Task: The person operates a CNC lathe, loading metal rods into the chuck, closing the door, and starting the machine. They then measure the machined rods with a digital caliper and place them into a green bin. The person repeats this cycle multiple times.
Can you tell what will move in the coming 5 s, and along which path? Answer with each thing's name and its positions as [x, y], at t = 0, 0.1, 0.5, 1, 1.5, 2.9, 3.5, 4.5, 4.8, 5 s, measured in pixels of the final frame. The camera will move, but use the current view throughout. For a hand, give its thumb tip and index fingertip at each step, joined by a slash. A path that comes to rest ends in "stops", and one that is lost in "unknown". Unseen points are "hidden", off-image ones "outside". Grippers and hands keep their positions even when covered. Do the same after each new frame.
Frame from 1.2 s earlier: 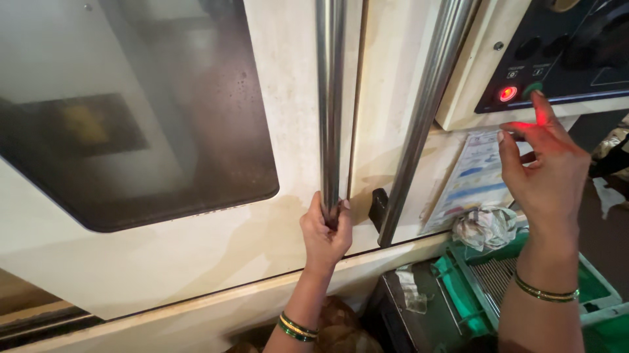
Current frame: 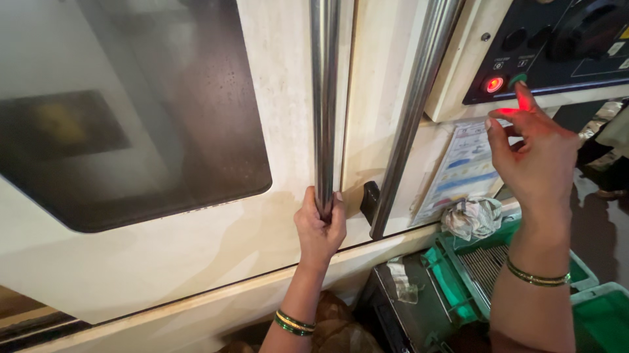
white striped cloth rag: [472, 218] [472, 218] [472, 218] [472, 218] [472, 218] [381, 293] [340, 337] [348, 306] [329, 308] [353, 315]
left hand: [338, 193]/[328, 205] [338, 193]/[328, 205] [338, 193]/[328, 204] [338, 195]/[328, 205] [339, 197]/[330, 205] [355, 290]/[377, 279] [325, 345]/[344, 328] [318, 327]/[331, 309] [319, 330]/[339, 308] [335, 331]/[360, 321]
right hand: [493, 127]/[501, 112] [494, 125]/[501, 111] [494, 121]/[501, 108] [510, 124]/[514, 114] [374, 173]/[374, 171] [424, 288]/[422, 270] [338, 266]/[344, 255] [314, 315]/[307, 295] outside/[314, 317] [346, 330]/[347, 313]

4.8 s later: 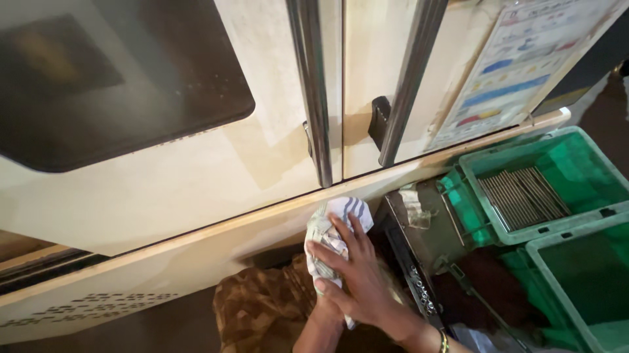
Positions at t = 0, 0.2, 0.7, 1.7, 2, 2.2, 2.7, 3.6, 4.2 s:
white striped cloth rag: [334, 235] [360, 241] [389, 236] [521, 118] [519, 129] [516, 134] [508, 144] [543, 157] [543, 157]
left hand: [325, 255]/[346, 234] [342, 255]/[368, 245] [373, 251]/[367, 229] [342, 233]/[356, 233] [346, 222]/[358, 222] [346, 218]/[357, 219] [338, 223]/[345, 225] [346, 112]/[328, 94] [355, 94]/[351, 106]
right hand: [321, 279]/[317, 245] [351, 257]/[352, 240] [399, 228]/[403, 221] [493, 148]/[511, 128] [472, 132]/[491, 118] [466, 138]/[485, 129] [457, 152]/[473, 136] outside [387, 69]/[389, 70]

